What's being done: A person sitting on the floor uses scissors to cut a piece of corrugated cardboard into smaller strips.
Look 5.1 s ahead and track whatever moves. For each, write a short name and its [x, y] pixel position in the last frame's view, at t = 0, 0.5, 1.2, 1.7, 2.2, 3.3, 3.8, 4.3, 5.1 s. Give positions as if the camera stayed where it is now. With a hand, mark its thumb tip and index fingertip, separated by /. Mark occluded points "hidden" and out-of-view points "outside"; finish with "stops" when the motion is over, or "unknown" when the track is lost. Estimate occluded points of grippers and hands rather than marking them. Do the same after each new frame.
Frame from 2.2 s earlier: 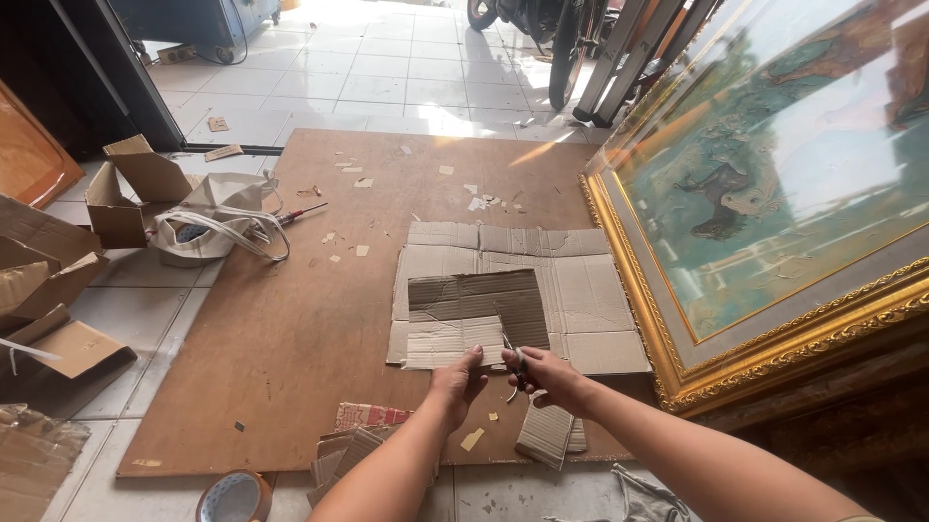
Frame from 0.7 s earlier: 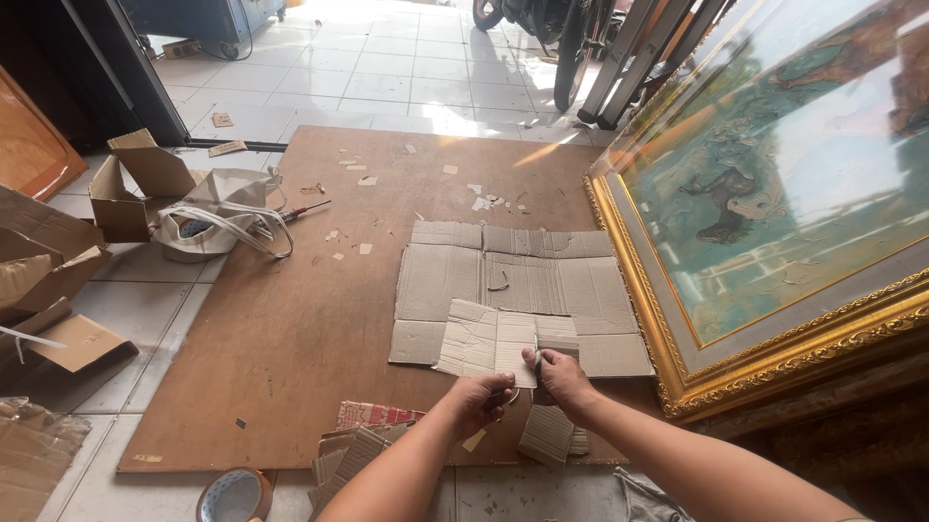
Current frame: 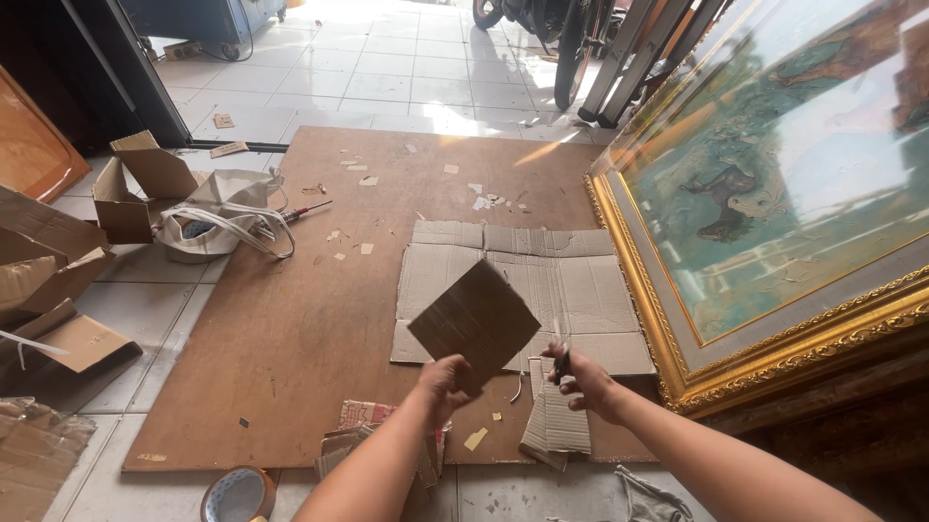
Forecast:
scissors: [560, 360] [512, 370] [508, 359] [503, 367] [507, 365] [528, 389] [504, 396] [517, 372] [537, 369]
small creased cardboard piece: [475, 322] [473, 258] [490, 285] [477, 292] [480, 296] [499, 333] [444, 299] [494, 338] [504, 339]
left hand: [469, 364]/[464, 358] [440, 267]/[439, 268] [452, 302]/[460, 313] [440, 308]/[449, 317] [445, 311]/[453, 321] [479, 346]/[483, 363] [435, 313]/[431, 329] [472, 347]/[469, 360] [492, 354]/[499, 373]
right hand: [549, 342]/[540, 356] [501, 377]/[490, 386] [493, 361]/[503, 385] [489, 369]/[495, 393] [499, 372]/[501, 393] [518, 371]/[521, 395] [507, 378]/[487, 409] [509, 367]/[508, 392] [522, 357]/[520, 383]

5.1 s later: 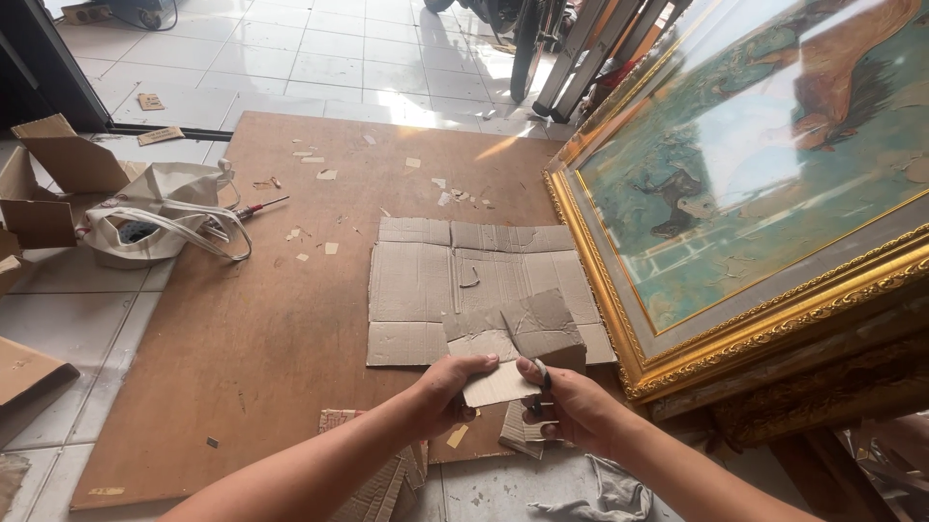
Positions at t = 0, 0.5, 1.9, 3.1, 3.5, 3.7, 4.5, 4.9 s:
scissors: [539, 373] [543, 379] [576, 336] [537, 399] [590, 374] [584, 375] [541, 378] [495, 352]
small creased cardboard piece: [505, 345] [507, 357] [513, 404] [509, 399] [537, 395] [537, 395] [494, 376] [365, 450]
brown cardboard strip: hidden hidden [524, 495] [524, 495] [524, 492] [547, 512] [494, 411] hidden
small stack of cardboard pieces: [524, 431] [524, 431] [524, 431] [524, 431] [524, 431] [524, 431] [525, 369] hidden
left hand: [492, 360]/[499, 377] [500, 372]/[502, 391] [504, 399]/[480, 418] [508, 405]/[475, 404] [514, 466]/[497, 451] [526, 504]/[508, 459] [496, 394]/[482, 375] [382, 416]/[364, 381]
right hand: [525, 363]/[520, 387] [527, 366]/[524, 388] [567, 313]/[554, 335] [524, 408]/[533, 393] [573, 362]/[583, 369] [571, 370]/[572, 384] [526, 365]/[525, 384] [480, 352]/[485, 360]

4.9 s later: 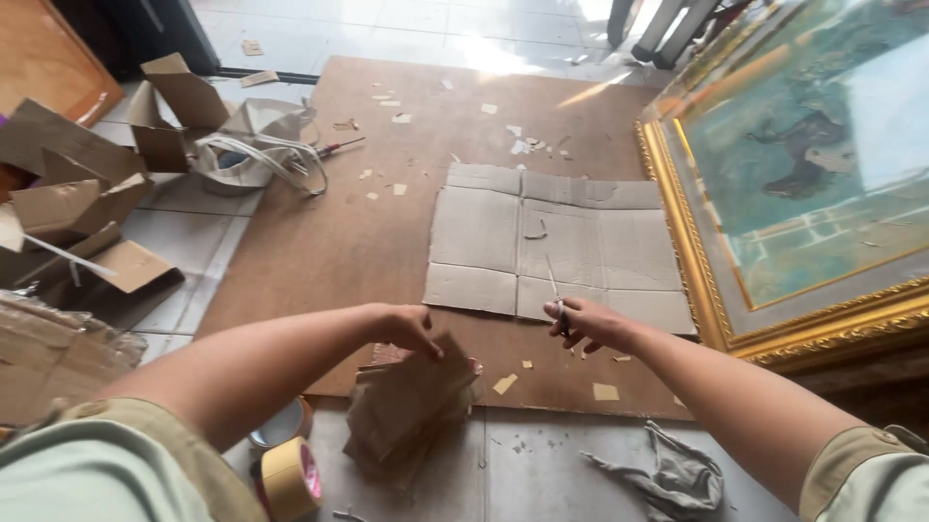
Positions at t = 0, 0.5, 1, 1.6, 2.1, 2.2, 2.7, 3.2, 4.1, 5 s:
scissors: [560, 310] [568, 299] [555, 315] [518, 327] [531, 311] [530, 307] [539, 300] [546, 293] [548, 288] [563, 266]
large flattened cardboard sheet: [553, 249] [557, 242] [554, 244] [537, 266] [541, 276] [541, 276] [545, 281] [551, 291] [587, 398] [587, 398]
left hand: [442, 359]/[429, 325] [438, 283]/[414, 275] [457, 266]/[439, 264] [422, 274]/[415, 291] [435, 283]/[429, 306] [435, 282]/[428, 306] [446, 289]/[431, 313] [453, 296]/[437, 306] [474, 288]/[449, 293] [488, 291]/[466, 297]
right hand: [544, 308]/[550, 318] [550, 319]/[562, 301] [543, 316]/[560, 327] [524, 310]/[523, 349] [528, 296]/[531, 321] [526, 296]/[533, 321] [524, 283]/[534, 315] [529, 275]/[537, 303] [533, 270]/[536, 299] [550, 250]/[555, 279]

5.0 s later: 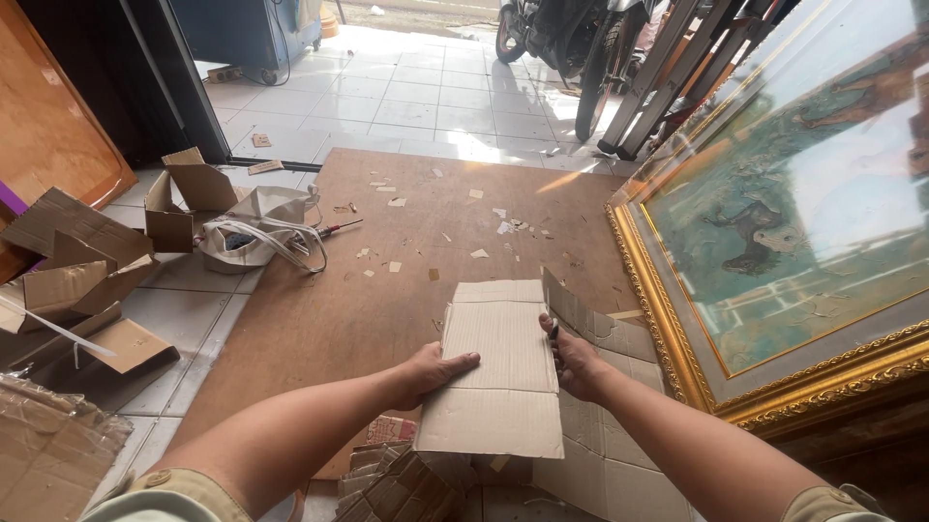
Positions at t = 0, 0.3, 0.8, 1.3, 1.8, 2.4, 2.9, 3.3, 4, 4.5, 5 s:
scissors: [553, 331] [559, 324] [544, 324] [551, 294] [519, 347] [525, 348] [530, 344] [540, 342] [540, 352] [539, 345] [546, 337]
long rectangular cardboard panel: [493, 368] [479, 364] [462, 397] [497, 333] [442, 266] [462, 289] [470, 304] [481, 315] [480, 356] [484, 365] [492, 369]
left hand: [484, 357]/[463, 363] [468, 347]/[439, 337] [444, 380]/[447, 363] [451, 285]/[397, 273] [430, 298]/[409, 290] [439, 313]/[420, 306] [446, 330]/[425, 318] [462, 342]/[445, 326] [455, 341]/[457, 342] [460, 349]/[460, 350] [469, 356]/[467, 345]
right hand: [540, 316]/[547, 343] [547, 307]/[552, 340] [521, 332]/[532, 301] [529, 309]/[545, 305] [506, 338]/[511, 358] [509, 338]/[524, 362] [512, 337]/[529, 362] [523, 334]/[539, 359] [529, 351]/[538, 368] [529, 342]/[537, 362] [528, 326]/[536, 348]

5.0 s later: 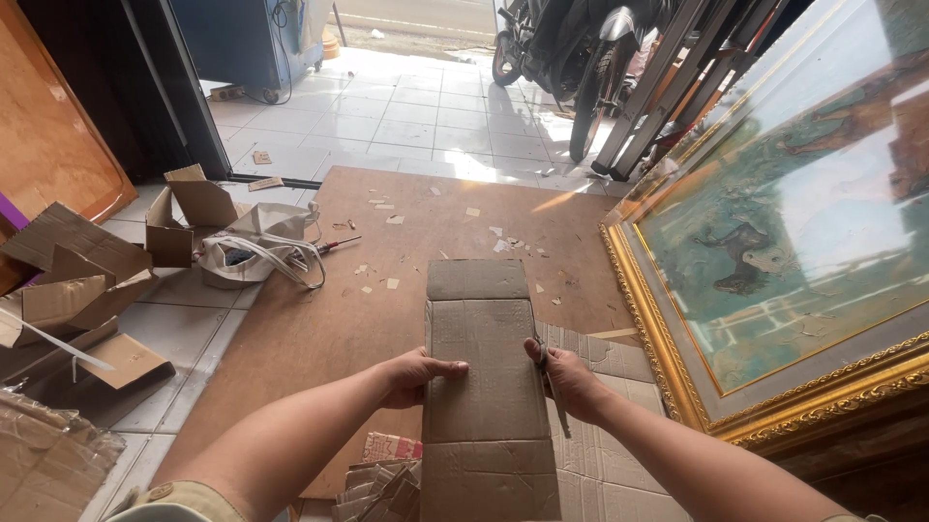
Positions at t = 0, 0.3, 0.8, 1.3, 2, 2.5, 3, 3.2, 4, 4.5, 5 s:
scissors: [540, 352] [542, 349] [547, 412] [516, 427] [517, 408] [517, 403] [522, 399] [524, 401] [518, 400] [517, 398] [525, 395]
long rectangular cardboard panel: [486, 384] [447, 382] [361, 405] [383, 412] [389, 414] [391, 416] [402, 420] [403, 419] [405, 425] [415, 431] [430, 427]
left hand: [464, 372]/[462, 361] [433, 367]/[435, 349] [351, 379]/[356, 362] [376, 377]/[377, 365] [387, 389]/[392, 372] [387, 386]/[391, 374] [402, 394]/[408, 382] [407, 382]/[410, 372] [407, 385]/[412, 375] [417, 393]/[424, 383] [433, 402]/[440, 390]
right hand: [522, 342]/[530, 364] [521, 344]/[533, 368] [545, 437]/[565, 423] [519, 441]/[523, 437] [509, 422]/[519, 421] [509, 417]/[523, 419] [512, 411]/[523, 414] [513, 413]/[527, 413] [509, 412]/[525, 415] [507, 408]/[521, 413] [514, 404]/[525, 406]

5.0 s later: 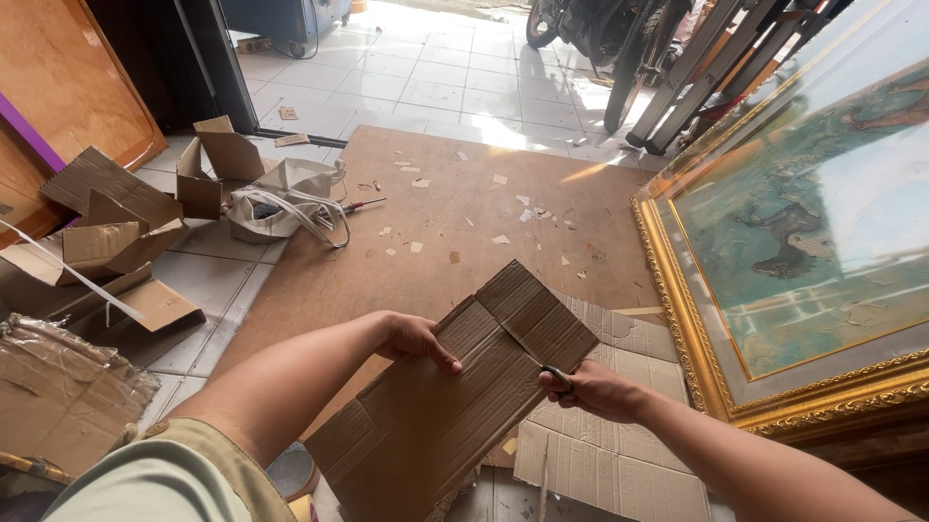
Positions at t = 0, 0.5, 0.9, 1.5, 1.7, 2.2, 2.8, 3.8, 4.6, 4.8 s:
scissors: [547, 370] [546, 381] [533, 368] [539, 352] [536, 353] [533, 353] [569, 301] [535, 377] stops
long rectangular cardboard panel: [450, 394] [407, 370] [434, 398] [445, 406] [444, 408] [437, 420] [460, 357] [445, 348] [440, 346] [448, 353]
left hand: [454, 371]/[460, 359] [418, 339]/[415, 326] [446, 368]/[450, 353] [467, 371]/[471, 362] [470, 377]/[474, 369] [465, 376]/[468, 366] [433, 344]/[440, 329] [415, 331]/[424, 318] [421, 334]/[422, 321] [430, 341]/[433, 330]
right hand: [535, 377]/[546, 381] [546, 386]/[556, 404] [527, 377]/[540, 389] [521, 359]/[545, 368] [519, 361]/[544, 370] [514, 358]/[535, 366] [542, 310]/[560, 314] [529, 391]/[535, 395] stops

